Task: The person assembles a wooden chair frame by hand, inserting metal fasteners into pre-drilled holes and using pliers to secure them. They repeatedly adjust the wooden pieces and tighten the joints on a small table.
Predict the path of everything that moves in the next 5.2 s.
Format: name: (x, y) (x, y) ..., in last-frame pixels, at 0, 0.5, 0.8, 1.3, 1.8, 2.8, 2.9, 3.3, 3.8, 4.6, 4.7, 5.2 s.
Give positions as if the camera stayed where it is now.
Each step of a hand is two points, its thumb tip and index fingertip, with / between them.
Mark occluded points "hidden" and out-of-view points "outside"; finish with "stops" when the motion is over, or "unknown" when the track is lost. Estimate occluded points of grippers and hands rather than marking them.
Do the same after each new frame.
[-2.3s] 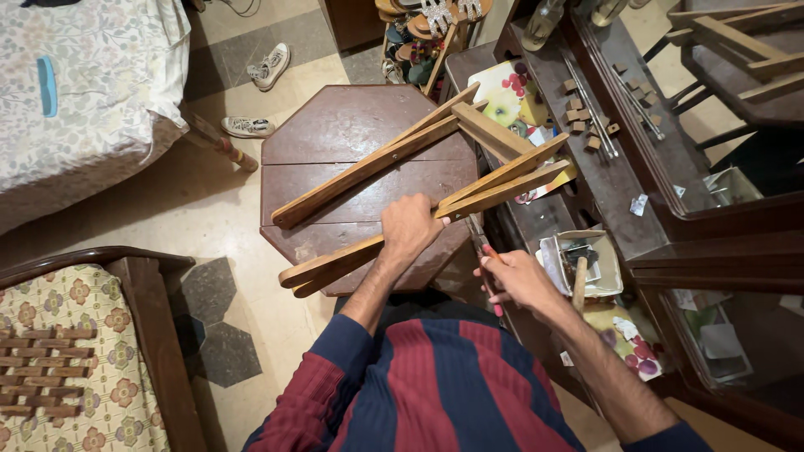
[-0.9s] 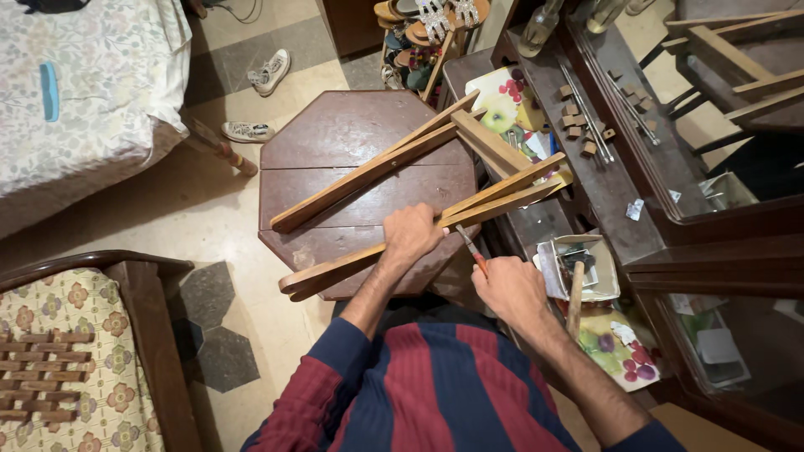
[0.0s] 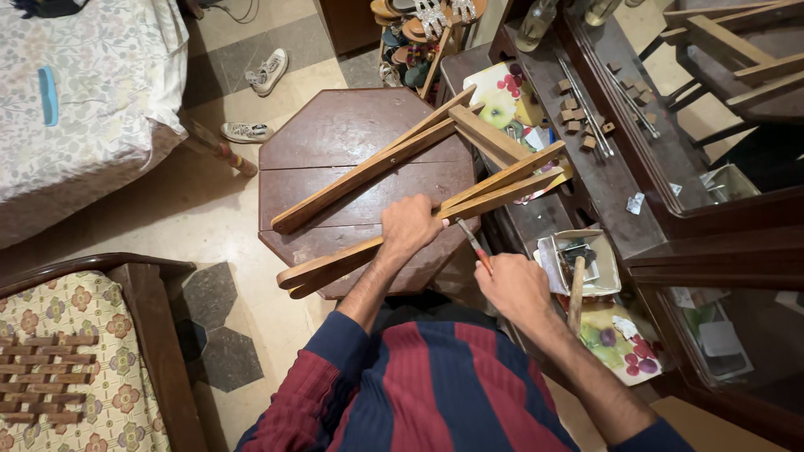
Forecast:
red-handled pliers: (480, 251) (475, 258) (482, 250) (472, 254) (472, 245) (462, 247) (463, 248) (462, 247) (485, 259) (466, 245) (464, 245) (465, 254)
right hand: (478, 265)/(492, 275) (485, 251)/(497, 274) (475, 262)/(492, 275) (485, 243)/(473, 265) (470, 261)/(488, 273) (460, 261)/(475, 274) (460, 262)/(475, 273) (461, 265)/(475, 278) (484, 262)/(472, 282) (466, 261)/(481, 273) (465, 259)/(472, 277) (468, 258)/(457, 278)

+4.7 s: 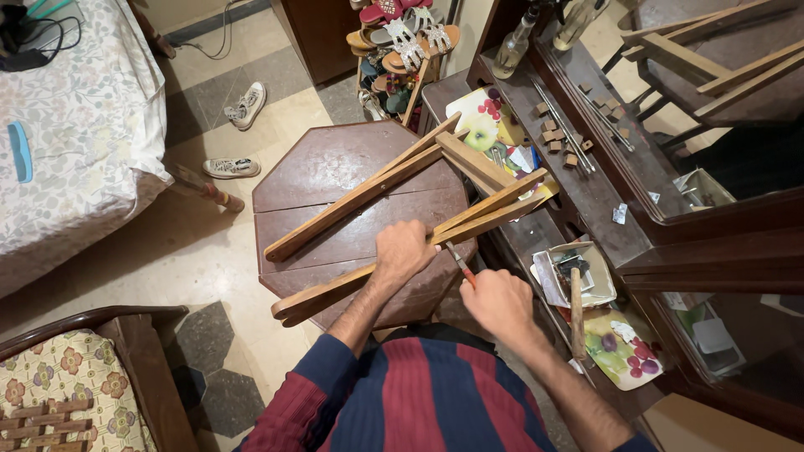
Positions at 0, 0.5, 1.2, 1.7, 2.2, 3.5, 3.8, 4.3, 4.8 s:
wooden folding chair frame: (447, 231) (449, 230) (448, 231) (449, 231) (449, 236) (446, 238) (433, 254) (418, 269) (402, 280)
red-handled pliers: (464, 267) (465, 277) (463, 269) (462, 270) (459, 289) (458, 285) (446, 299) (449, 247) (414, 222)
left hand: (440, 245)/(429, 235) (440, 245)/(429, 236) (438, 244)/(428, 237) (434, 243)/(428, 237) (437, 249)/(431, 241) (434, 255)/(426, 249) (420, 270)/(413, 264) (398, 286)/(399, 275) (390, 293)/(373, 275)
right hand: (466, 281)/(475, 299) (470, 280)/(461, 301) (468, 287)/(484, 293) (467, 286)/(481, 299) (475, 277)/(489, 304) (471, 277)/(493, 299) (459, 295)/(451, 310) (458, 258)/(466, 276) (430, 240)/(431, 224)

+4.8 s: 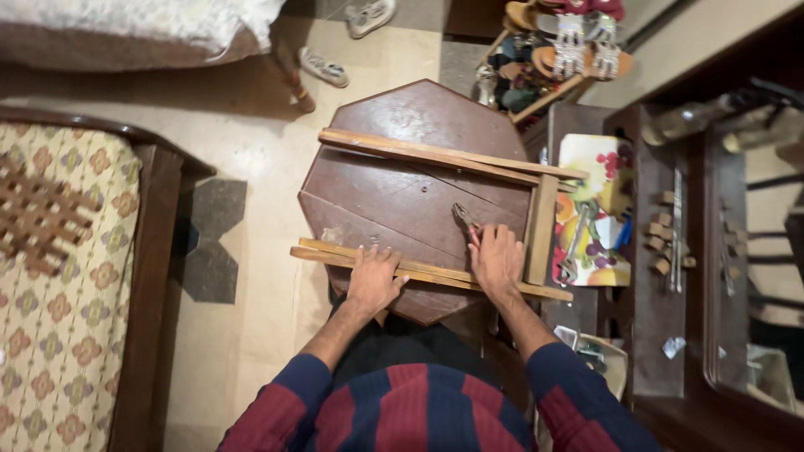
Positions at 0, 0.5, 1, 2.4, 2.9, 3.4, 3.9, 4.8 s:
wooden folding chair frame: (425, 272) (423, 274) (405, 258) (415, 239) stops
red-handled pliers: (471, 227) (456, 206) (473, 194) stops
small metal nut: (425, 190) (425, 190) (421, 187) (425, 229) (426, 230) (428, 231) hidden hidden
left hand: (407, 278)/(399, 252) (407, 284)/(412, 256) (371, 255)/(387, 234) (429, 252)/(402, 222) stops
right hand: (471, 247)/(481, 234) (461, 222)/(470, 204) (420, 190)/(423, 183) (432, 232)/(427, 226) (431, 229)/(427, 225) (429, 228)/(423, 225) (426, 223)/(428, 228) (441, 199)/(439, 229)

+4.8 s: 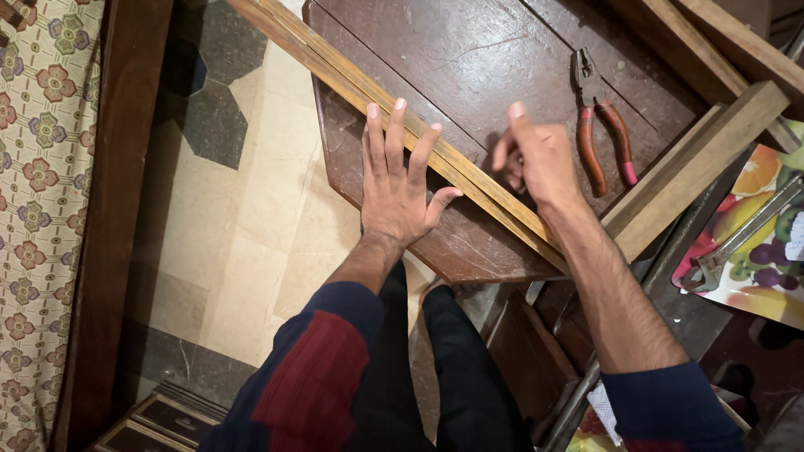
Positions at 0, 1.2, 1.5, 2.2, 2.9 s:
red-handled pliers: (597, 116) (591, 104) (584, 118) (534, 190) (510, 184)
right hand: (517, 107)/(491, 157) (557, 147)/(614, 121) (579, 149)/(589, 151) (547, 203)/(576, 214) (525, 196)/(567, 228)

